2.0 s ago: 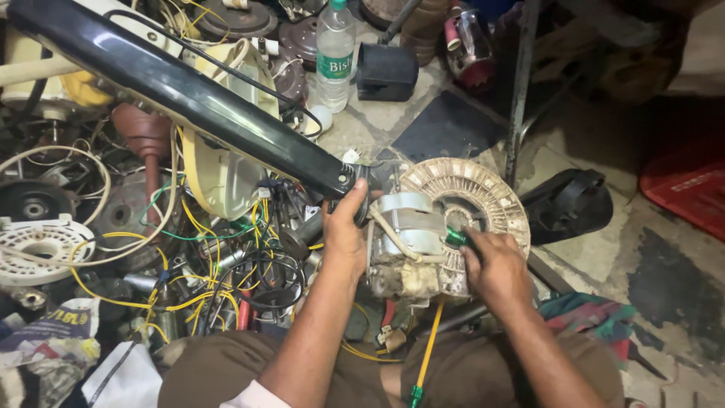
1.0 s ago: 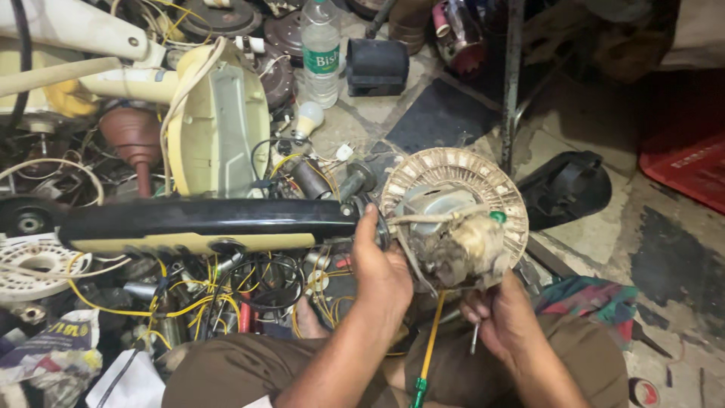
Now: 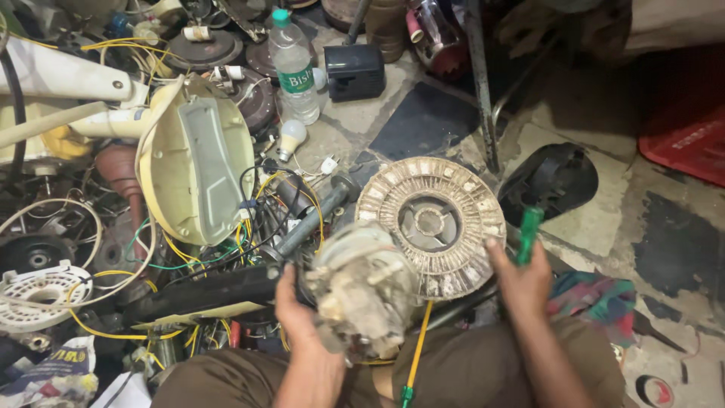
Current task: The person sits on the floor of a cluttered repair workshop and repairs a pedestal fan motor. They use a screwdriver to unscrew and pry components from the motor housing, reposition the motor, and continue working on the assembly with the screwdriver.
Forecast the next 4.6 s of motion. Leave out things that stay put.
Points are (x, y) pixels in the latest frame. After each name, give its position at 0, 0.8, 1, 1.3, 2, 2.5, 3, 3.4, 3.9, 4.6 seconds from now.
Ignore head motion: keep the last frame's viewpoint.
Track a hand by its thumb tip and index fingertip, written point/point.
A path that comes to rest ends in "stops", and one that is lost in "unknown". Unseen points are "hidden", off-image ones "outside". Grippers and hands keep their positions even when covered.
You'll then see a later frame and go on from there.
fan motor with black and cream control column: (249, 289) (266, 279) (264, 284) (251, 283) (259, 275) (256, 276) (250, 279) stops
green-handled screwdriver with yellow shaft: (524, 255) (508, 225) (470, 185) (402, 173) (447, 240) (418, 250) (397, 252) (416, 248) (369, 247) (431, 247)
left hand: (288, 264)/(321, 246) (333, 267)/(349, 267) (364, 300)/(356, 287) (323, 230)/(319, 212) (351, 256)/(359, 241) (349, 258)/(359, 241) (349, 258)/(356, 245) (351, 258)/(358, 245) (350, 257)/(358, 242) (348, 257)/(348, 253)
right hand: (491, 240)/(511, 239) (501, 228)/(509, 219) (470, 188)/(494, 154) (414, 172)/(456, 112) (462, 234)/(472, 214) (429, 244)/(439, 226) (447, 253)/(433, 252) (471, 235)/(478, 252) (398, 265)/(416, 248) (462, 260)/(431, 220)

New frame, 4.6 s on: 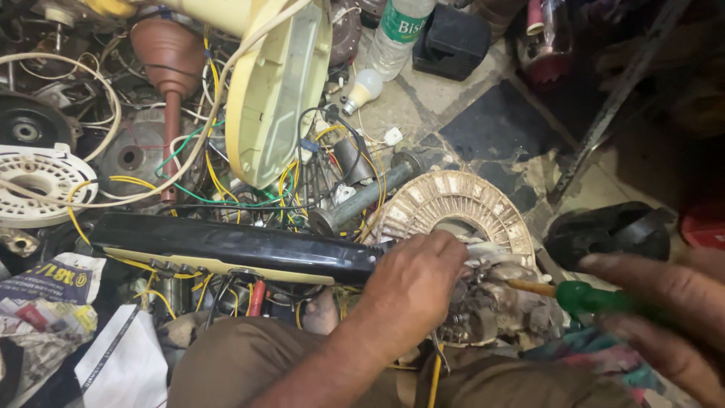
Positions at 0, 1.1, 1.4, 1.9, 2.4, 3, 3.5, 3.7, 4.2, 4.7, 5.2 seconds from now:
green-handled screwdriver with yellow shaft: (569, 295) (573, 298) (573, 295) (576, 288) (573, 297) (577, 294) (575, 300) (577, 297) (581, 292) (575, 299) (585, 296)
left hand: (456, 271)/(456, 266) (453, 271)/(453, 263) (454, 271)/(454, 261) (452, 267)/(455, 258) (454, 265)/(454, 256) (460, 270)/(466, 250) (466, 263)/(472, 251) (467, 268)/(479, 249) (454, 267)/(474, 253) (463, 270)/(487, 251) (464, 275)/(490, 251)
right hand: (610, 326)/(588, 265) (625, 319)/(628, 293) (624, 331)/(615, 285) (625, 315)/(602, 269) (631, 330)/(607, 296) (630, 331)/(625, 287) (629, 341)/(614, 285) (659, 328)/(642, 282) (641, 342)/(632, 292) (651, 351)/(621, 300) (643, 345)/(623, 285)

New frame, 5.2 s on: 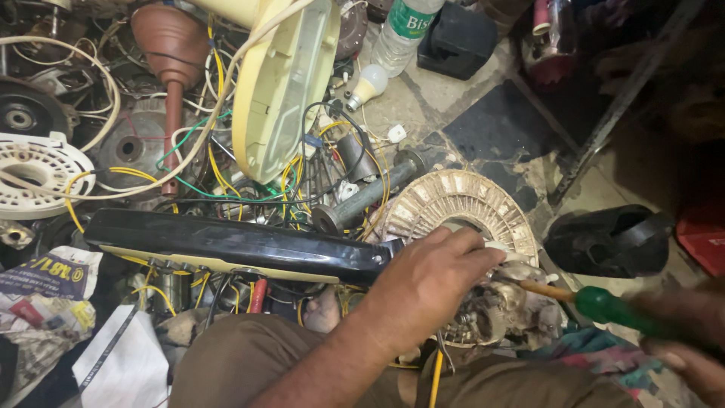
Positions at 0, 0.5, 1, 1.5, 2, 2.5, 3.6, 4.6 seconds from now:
green-handled screwdriver with yellow shaft: (587, 300) (594, 293) (594, 294) (592, 293) (596, 286) (592, 279) (588, 262) (607, 228)
left hand: (474, 280)/(500, 256) (473, 279)/(486, 251) (479, 280)/(490, 255) (471, 270)/(481, 252) (474, 272)/(485, 247) (484, 264)/(480, 246) (476, 271)/(474, 251) (461, 266)/(478, 245)
right hand: (643, 351)/(625, 291) (658, 327)/(651, 274) (663, 325)/(658, 280) (657, 324)/(652, 307) (659, 320)/(651, 285) (667, 288)/(658, 265) (663, 248)/(655, 234) (653, 190)/(650, 178)

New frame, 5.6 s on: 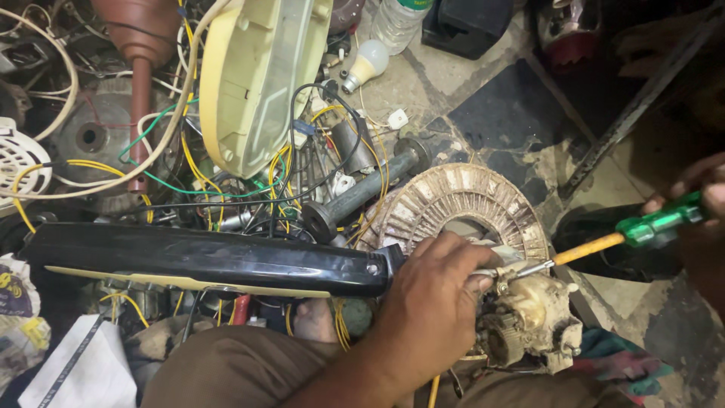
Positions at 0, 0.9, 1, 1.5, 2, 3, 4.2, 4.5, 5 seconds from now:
fan motor with black and cream control column: (300, 267) (302, 266) (300, 266) (305, 267) (297, 256) (291, 237) (291, 237) (291, 237) (300, 254)
green-handled screwdriver with yellow shaft: (630, 232) (562, 248) (550, 249) (574, 245) (686, 306) outside outside outside outside
left hand: (474, 284)/(491, 264) (472, 282)/(496, 257) (468, 279)/(491, 253) (477, 286)/(518, 261) (457, 249)/(456, 232) (443, 230)/(445, 218) (398, 359)/(390, 343) (421, 407)/(417, 397) (444, 407)/(443, 397)
right hand: (705, 196)/(706, 195) (607, 214)/(595, 213) (591, 214)/(573, 204) (627, 211)/(618, 207) (706, 307)/(697, 292) (677, 384)/(623, 365) outside outside outside

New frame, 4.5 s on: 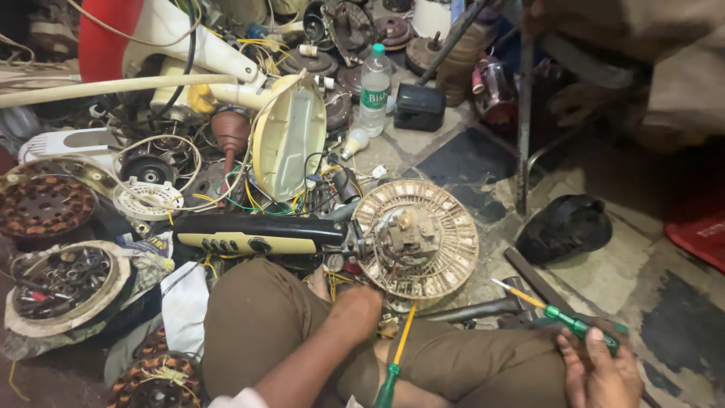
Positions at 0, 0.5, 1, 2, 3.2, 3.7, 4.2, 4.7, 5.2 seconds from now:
green-handled screwdriver with yellow shaft: (554, 313) (524, 308) (496, 270) (434, 239) (433, 250) (445, 241) (435, 238) (437, 224) (432, 235)
left hand: (375, 308)/(376, 308) (362, 259)/(360, 250) (373, 258)/(371, 249) (381, 282)/(394, 257) stops
right hand: (597, 326)/(599, 323) (586, 315)/(583, 311) (545, 287)/(560, 276) (451, 246)/(471, 223) (452, 268)/(472, 248) (469, 251)/(499, 234) (463, 246)/(490, 225) (464, 226)/(488, 206) (462, 236)/(483, 217)

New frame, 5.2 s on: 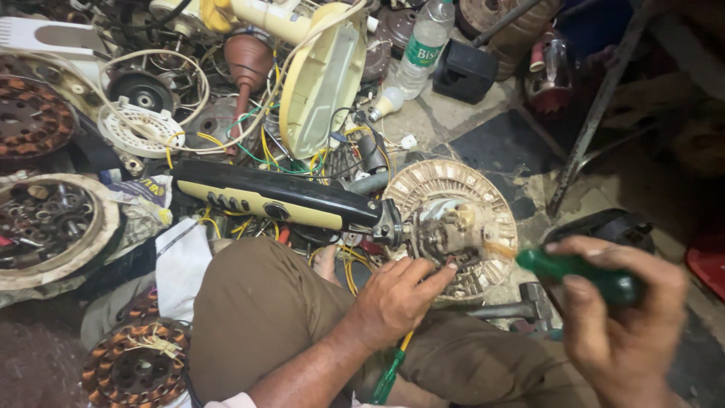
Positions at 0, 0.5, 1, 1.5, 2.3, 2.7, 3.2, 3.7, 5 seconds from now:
green-handled screwdriver with yellow shaft: (527, 260) (527, 267) (511, 276) (532, 274) (557, 226) (498, 197) (450, 146) (413, 185) (407, 171)
left hand: (428, 293)/(452, 267) (431, 293)/(450, 266) (436, 290)/(449, 266) (433, 289)/(445, 266) (429, 250)/(421, 239) (429, 254)/(425, 231) (404, 237)/(399, 232) (398, 239)/(398, 211) (419, 250)/(395, 219)
right hand: (573, 272)/(613, 256) (561, 290)/(602, 270) (556, 297)/(591, 275) (578, 291)/(622, 275) (640, 249)/(603, 243) (564, 189)/(572, 176) (453, 80)/(464, 76) (398, 137)/(405, 118) (390, 130)/(401, 112)

